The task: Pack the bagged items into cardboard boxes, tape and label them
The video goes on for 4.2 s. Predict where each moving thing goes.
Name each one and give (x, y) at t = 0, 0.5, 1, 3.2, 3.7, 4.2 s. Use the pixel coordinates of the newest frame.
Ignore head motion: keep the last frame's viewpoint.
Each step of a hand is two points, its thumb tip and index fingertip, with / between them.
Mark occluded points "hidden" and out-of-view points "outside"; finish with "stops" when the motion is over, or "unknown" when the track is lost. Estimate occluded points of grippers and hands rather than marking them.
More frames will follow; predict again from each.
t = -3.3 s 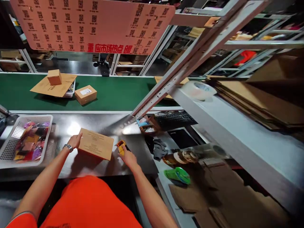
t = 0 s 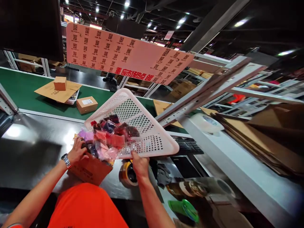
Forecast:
white perforated plastic basket: (131, 127) (132, 127) (133, 128) (128, 138) stops
bunch of colorful bagged items: (108, 137) (103, 141) (97, 145) (84, 160) stops
small magenta packet: hidden (64, 151) (64, 151) (64, 151) (69, 148) (63, 144)
small yellow packet: hidden (76, 138) (76, 138) (76, 138) (76, 138) (83, 131)
small red packet: hidden hidden hidden (83, 140) (81, 138) (83, 130)
white shipping label: hidden hidden (103, 129) (93, 163) stops
left hand: (87, 155)/(86, 152) (86, 157)/(87, 152) (85, 159)/(85, 156) (59, 153)/(61, 145) (65, 151)/(67, 145) (60, 144)/(62, 146)

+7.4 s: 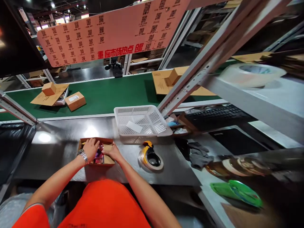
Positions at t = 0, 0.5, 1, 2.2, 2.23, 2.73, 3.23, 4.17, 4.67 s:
small brown cardboard box: (96, 153) (96, 153) (98, 153) (94, 156) (94, 156) (104, 161) (112, 162) stops
yellow tape dispenser: (151, 158) (151, 158) (151, 158) (151, 158) (151, 158) (151, 158) (149, 155) (115, 154) (112, 154)
left hand: (96, 149)/(99, 144) (96, 154)/(100, 148) (93, 167)/(87, 151) (90, 151)/(87, 150) (90, 151)/(87, 150) (94, 151)/(93, 150) (104, 151)/(102, 148) (101, 141)/(103, 145) unknown

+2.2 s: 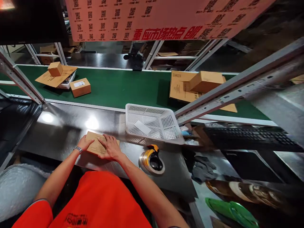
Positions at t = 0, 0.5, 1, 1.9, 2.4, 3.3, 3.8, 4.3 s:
small brown cardboard box: (96, 145) (106, 152) (115, 155) (114, 155) (112, 154) (109, 153) (112, 156) (116, 155)
yellow tape dispenser: (152, 160) (152, 160) (153, 156) (120, 149) (117, 149) (120, 151) (119, 150) (152, 186)
left hand: (93, 140)/(90, 138) (99, 141)/(96, 139) (109, 144)/(106, 140) (108, 133)/(109, 137) unknown
right hand: (99, 158)/(97, 139) (120, 152)/(122, 142) (148, 156)/(154, 151) (128, 149)/(123, 147) (123, 151)/(120, 149) (121, 159)/(120, 150) (120, 157)/(119, 148) (157, 198)/(149, 181)

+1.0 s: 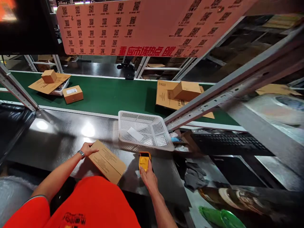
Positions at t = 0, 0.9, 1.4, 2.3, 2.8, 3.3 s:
yellow tape dispenser: (144, 163) (111, 156) (109, 156) (111, 158) (110, 157) (142, 194)
left hand: (101, 150)/(99, 146) (100, 139)/(101, 144) unknown
right hand: (140, 163)/(146, 158) (119, 156)/(114, 154) (114, 158)/(112, 155) (112, 166)/(111, 157) (111, 164)/(111, 155) (147, 207)/(139, 189)

